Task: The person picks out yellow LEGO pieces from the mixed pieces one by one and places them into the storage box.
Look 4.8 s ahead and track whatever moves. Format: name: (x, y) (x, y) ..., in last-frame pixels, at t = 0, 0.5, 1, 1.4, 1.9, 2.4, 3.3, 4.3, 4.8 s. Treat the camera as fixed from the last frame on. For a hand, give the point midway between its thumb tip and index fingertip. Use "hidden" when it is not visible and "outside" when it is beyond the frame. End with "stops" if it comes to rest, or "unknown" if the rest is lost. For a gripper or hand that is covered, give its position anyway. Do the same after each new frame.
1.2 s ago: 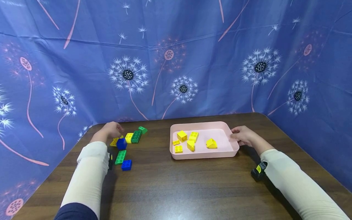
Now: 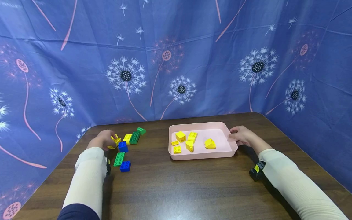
yellow rectangular LEGO brick: (114, 143) (112, 141) (113, 140) (122, 133) (142, 129) (158, 129) (177, 128) (198, 130) (206, 132)
left hand: (117, 145) (114, 142) (117, 139) (127, 135) (146, 130) (162, 130) (182, 130) (202, 133) (211, 135)

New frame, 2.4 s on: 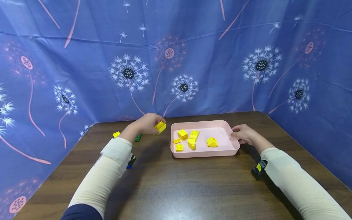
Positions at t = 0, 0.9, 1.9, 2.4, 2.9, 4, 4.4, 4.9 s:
yellow rectangular LEGO brick: (160, 127) (180, 126) (200, 128) (208, 130) (204, 137) stops
left hand: (165, 129) (184, 128) (204, 131) (213, 134) (210, 137) (194, 137) (182, 137) (169, 141)

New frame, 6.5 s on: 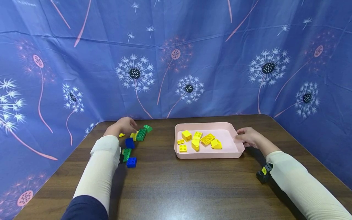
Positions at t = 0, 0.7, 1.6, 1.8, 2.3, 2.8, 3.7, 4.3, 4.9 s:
yellow sloped LEGO piece: (134, 136) (134, 136) (133, 133) (134, 129) (144, 122) (155, 120) (181, 122) (195, 123) (204, 126)
left hand: (138, 130) (139, 132) (137, 131) (138, 126) (147, 120) (159, 120) (185, 123) (198, 126) (207, 128)

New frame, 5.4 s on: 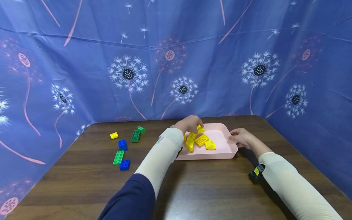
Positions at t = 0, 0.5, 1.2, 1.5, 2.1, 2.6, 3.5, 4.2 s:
left hand: (204, 131) (206, 131) (200, 131) (195, 134) (183, 137) (172, 136) (152, 135) (132, 135)

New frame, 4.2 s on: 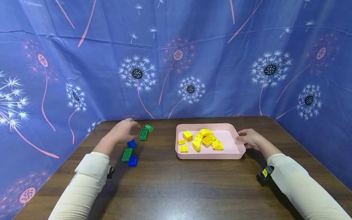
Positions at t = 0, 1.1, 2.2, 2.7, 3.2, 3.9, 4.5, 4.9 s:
small yellow LEGO brick: (123, 133) (123, 133) (122, 139) (122, 133) (133, 126) (157, 125) (173, 129) (182, 130)
left hand: (140, 133) (126, 133) (123, 142) (123, 135) (137, 127) (161, 128) (177, 130) (186, 134)

